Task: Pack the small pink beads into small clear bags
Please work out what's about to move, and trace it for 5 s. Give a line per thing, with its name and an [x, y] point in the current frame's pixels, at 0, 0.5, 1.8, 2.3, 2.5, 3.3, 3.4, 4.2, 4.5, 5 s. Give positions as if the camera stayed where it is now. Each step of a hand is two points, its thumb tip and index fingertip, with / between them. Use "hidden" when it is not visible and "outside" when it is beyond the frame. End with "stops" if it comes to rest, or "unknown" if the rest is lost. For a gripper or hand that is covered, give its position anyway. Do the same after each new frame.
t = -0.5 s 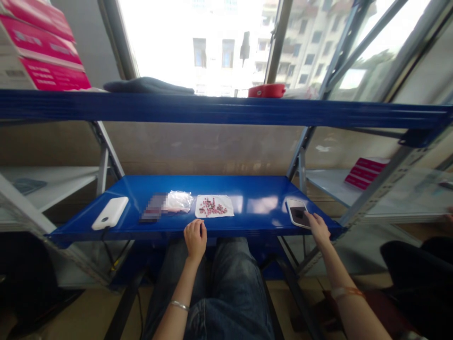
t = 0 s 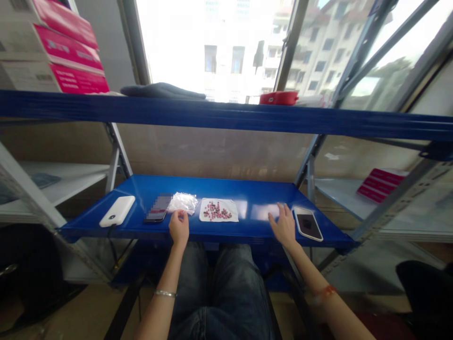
small clear zip bag: hidden hidden [204, 226] [216, 223] [217, 224] [214, 226] [213, 227] [204, 222] stops
left hand: [185, 212]/[184, 212] [185, 210]/[179, 210] [207, 210]/[202, 223] [218, 218]/[214, 224] [219, 219]/[213, 227] [216, 225]/[215, 219] [214, 232]/[216, 214] [209, 226]/[203, 215] [208, 227]/[202, 213] [214, 226]/[206, 213]
right hand: [271, 213]/[279, 204] [244, 212]/[245, 206] [207, 223]/[206, 219] [219, 220]/[219, 218] [221, 220]/[222, 220] [214, 232]/[216, 222] [215, 233]/[218, 222] [227, 218]/[227, 218] [225, 217]/[225, 217] [213, 214]/[213, 214]

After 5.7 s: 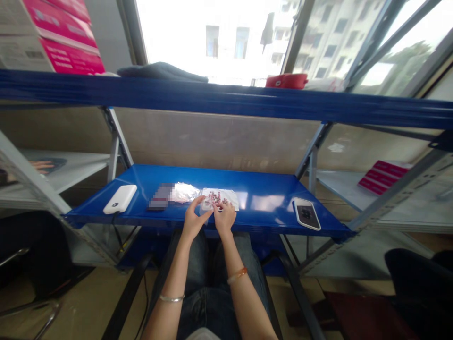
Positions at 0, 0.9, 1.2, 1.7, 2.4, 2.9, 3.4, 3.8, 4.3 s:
right hand: [216, 205]/[216, 206] [214, 205]/[215, 205] [214, 204]/[216, 204] [212, 194]/[211, 194] [210, 204]/[212, 205] [207, 197]/[207, 196] [210, 202]/[212, 203] [216, 193]/[216, 194] [222, 196]/[222, 197]

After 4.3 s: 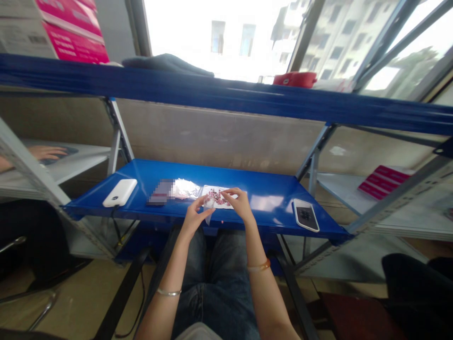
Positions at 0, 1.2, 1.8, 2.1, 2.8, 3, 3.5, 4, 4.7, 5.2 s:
left hand: [214, 208]/[209, 196] [207, 205]/[201, 194] [207, 208]/[202, 194] [207, 208]/[203, 195] [212, 204]/[208, 192] [216, 202]/[212, 191] [216, 206]/[212, 194] [220, 208]/[215, 195] [225, 209]/[218, 196] [220, 205]/[212, 195]
right hand: [222, 194]/[222, 194] [229, 201]/[231, 202] [229, 202]/[229, 202] [227, 202]/[228, 203] [215, 193]/[214, 193] [220, 192]/[219, 191] [233, 206]/[234, 203] [230, 203]/[233, 204] [220, 200]/[222, 201] [222, 200]/[221, 200]

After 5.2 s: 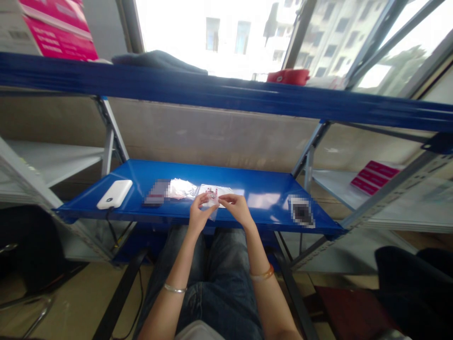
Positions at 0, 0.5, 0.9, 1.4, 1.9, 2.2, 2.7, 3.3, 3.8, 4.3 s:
small clear zip bag: [212, 207] [212, 208] [211, 208] [213, 209] [214, 213] [220, 201] [239, 193] [242, 195] stops
left hand: [217, 204]/[209, 194] [207, 198]/[206, 198] [206, 196]/[204, 197] [210, 199]/[209, 200] [215, 198]/[215, 199] [219, 191]/[221, 192] [237, 182]/[238, 187] [234, 203]/[238, 198] [206, 205]/[208, 197] [206, 205]/[207, 196]
right hand: [219, 199]/[218, 199] [221, 200]/[221, 201] [219, 199]/[218, 199] [218, 200]/[216, 201] [217, 199]/[215, 201] [221, 192]/[220, 194] [241, 183]/[237, 187] [245, 186]/[245, 189] [300, 204]/[307, 202] [302, 212]/[310, 210]

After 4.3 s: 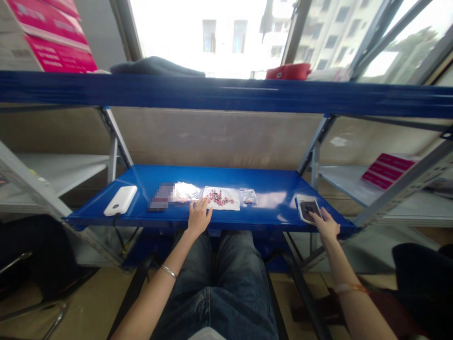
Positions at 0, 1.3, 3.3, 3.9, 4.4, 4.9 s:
small clear zip bag: hidden hidden [186, 185] [223, 203] [218, 207] [214, 202]
left hand: [211, 208]/[211, 198] [210, 212]/[213, 205] [182, 194]/[182, 194] [225, 202]/[225, 196] [211, 198]/[208, 198] [204, 196]/[202, 197]
right hand: [310, 211]/[319, 208] [310, 208]/[310, 204] [321, 211]/[325, 207] [225, 207]/[219, 198] [281, 211]/[280, 204] [322, 223]/[324, 223]

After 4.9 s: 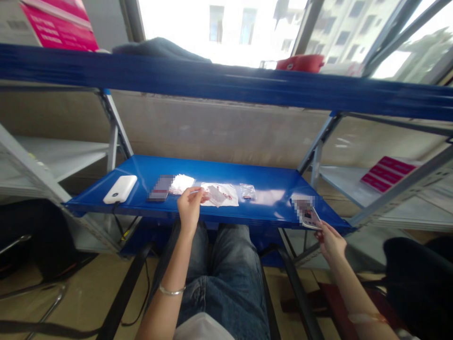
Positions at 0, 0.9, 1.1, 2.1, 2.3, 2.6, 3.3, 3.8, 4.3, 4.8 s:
small clear zip bag: [214, 195] [228, 204] [226, 203] [218, 200] [218, 198] [219, 191] [216, 207] [215, 201] [207, 198] [206, 196]
left hand: [204, 188]/[202, 189] [226, 205]/[227, 197] [226, 203]/[228, 200] [214, 197]/[216, 200] [214, 197]/[216, 198] [219, 199]/[221, 198] [224, 213]/[223, 195] [221, 206]/[215, 193] [215, 200]/[208, 190] [214, 199]/[207, 189]
right hand: [318, 221]/[320, 221] [227, 209]/[223, 213] [225, 203]/[224, 207] [222, 204]/[223, 209] [223, 201]/[222, 202] [221, 198]/[219, 196] [221, 209]/[216, 198] [229, 198]/[226, 194] [290, 204]/[303, 200] [310, 199]/[313, 197]

